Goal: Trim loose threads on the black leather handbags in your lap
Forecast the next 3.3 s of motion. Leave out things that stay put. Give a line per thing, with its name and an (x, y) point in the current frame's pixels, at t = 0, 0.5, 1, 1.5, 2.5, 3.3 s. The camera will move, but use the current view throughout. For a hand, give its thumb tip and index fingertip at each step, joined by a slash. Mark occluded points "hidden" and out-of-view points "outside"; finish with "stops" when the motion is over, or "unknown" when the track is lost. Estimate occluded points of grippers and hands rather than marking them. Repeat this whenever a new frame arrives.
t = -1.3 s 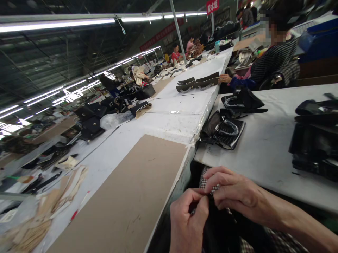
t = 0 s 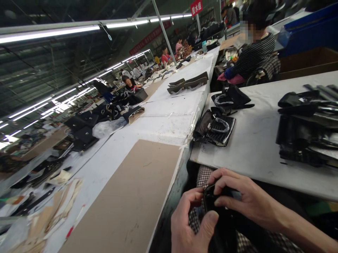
black leather handbag: (224, 225) (222, 226) (221, 231) (221, 232) (220, 220) (222, 219)
left hand: (213, 213)/(207, 198) (206, 205)/(206, 198) (206, 205)/(207, 206) (209, 205)/(209, 205) (203, 202)/(205, 207) (207, 195)/(209, 202)
right hand: (215, 200)/(220, 199) (212, 195)/(218, 200) (212, 198)/(220, 203) (212, 197)/(219, 201) (219, 197)/(218, 184) (217, 195)/(214, 195)

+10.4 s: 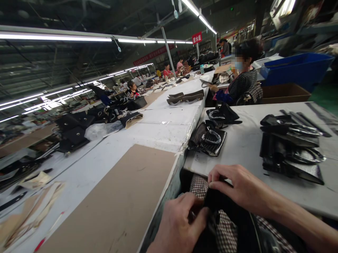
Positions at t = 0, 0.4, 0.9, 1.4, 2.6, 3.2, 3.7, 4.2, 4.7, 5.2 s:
black leather handbag: (230, 221) (229, 231) (229, 232) (227, 231) (225, 220) (218, 220) (229, 230) (239, 227) (250, 232) (245, 234)
left hand: (207, 208)/(207, 209) (210, 209)/(212, 216) (206, 211)/(206, 207) (200, 226)/(196, 237) (205, 196)/(205, 206) (190, 203)/(189, 217) (217, 209)/(223, 206) (229, 194)/(230, 200) (238, 193)/(238, 198) (238, 195)/(236, 200)
right hand: (211, 183)/(214, 188) (212, 193)/(216, 199) (210, 191)/(212, 196) (206, 188)/(208, 193) (210, 191)/(214, 195) unknown

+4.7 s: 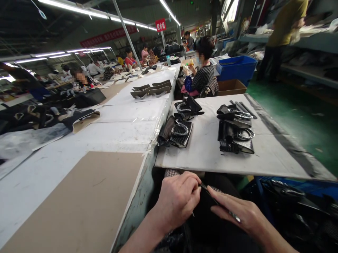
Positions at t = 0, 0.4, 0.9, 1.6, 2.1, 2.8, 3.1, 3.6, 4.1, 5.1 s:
black leather handbag: (209, 223) (206, 225) (202, 228) (215, 231) (214, 228) (210, 243) (211, 243) (215, 238) (218, 235) (218, 231)
left hand: (198, 188)/(197, 194) (198, 190)/(196, 197) (193, 195)/(194, 193) (195, 188)/(196, 186) (198, 185)/(200, 185) (214, 210)/(217, 216) (221, 214)/(217, 215) (225, 210)/(214, 213) (225, 205)/(217, 207) (222, 204)/(216, 203)
right hand: (216, 207)/(207, 191) (219, 207)/(206, 191) (215, 209)/(203, 197) (232, 203)/(237, 226) (232, 224)/(239, 226) (228, 236)/(213, 217) (229, 233)/(216, 218) (232, 228)/(220, 214) (233, 225)/(221, 211) (232, 224)/(219, 209)

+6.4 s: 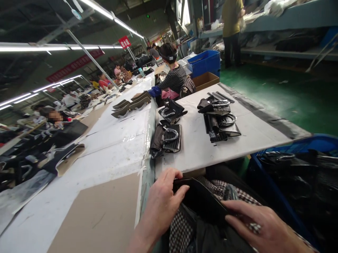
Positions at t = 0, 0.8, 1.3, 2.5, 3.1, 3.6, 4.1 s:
black leather handbag: (206, 218) (214, 221) (218, 225) (216, 218) (214, 211) stops
left hand: (183, 186)/(182, 181) (195, 191)/(198, 199) (194, 210)/(197, 221) (195, 198)/(198, 208) (201, 186)/(198, 193) (198, 186)/(196, 192) (201, 184)/(199, 192)
right hand: (230, 217)/(219, 207) (231, 211)/(222, 203) (230, 206)/(220, 200) (226, 206)/(226, 212) (225, 200)/(222, 202) (223, 198)/(223, 202) (220, 196)/(225, 202)

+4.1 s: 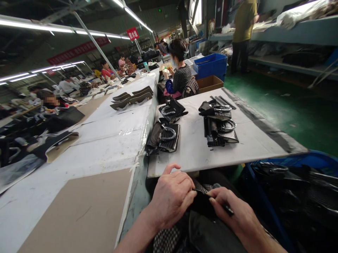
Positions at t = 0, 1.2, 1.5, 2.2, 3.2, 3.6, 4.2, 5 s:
black leather handbag: (205, 221) (198, 217) (199, 217) (201, 215) (183, 225) (184, 224) (186, 220) (176, 236)
left hand: (194, 190)/(191, 197) (187, 194)/(187, 199) (188, 192)/(184, 201) (187, 190)/(190, 194) (167, 208)/(168, 197) (171, 203)/(172, 203) (173, 194)/(175, 200) (158, 221)/(159, 214)
right hand: (213, 203)/(217, 210) (204, 197)/(193, 195) (204, 195)/(194, 191) (206, 192)/(193, 185) (183, 197)/(177, 198) (186, 195)/(177, 194) (185, 194)/(174, 193) (174, 204)/(169, 208)

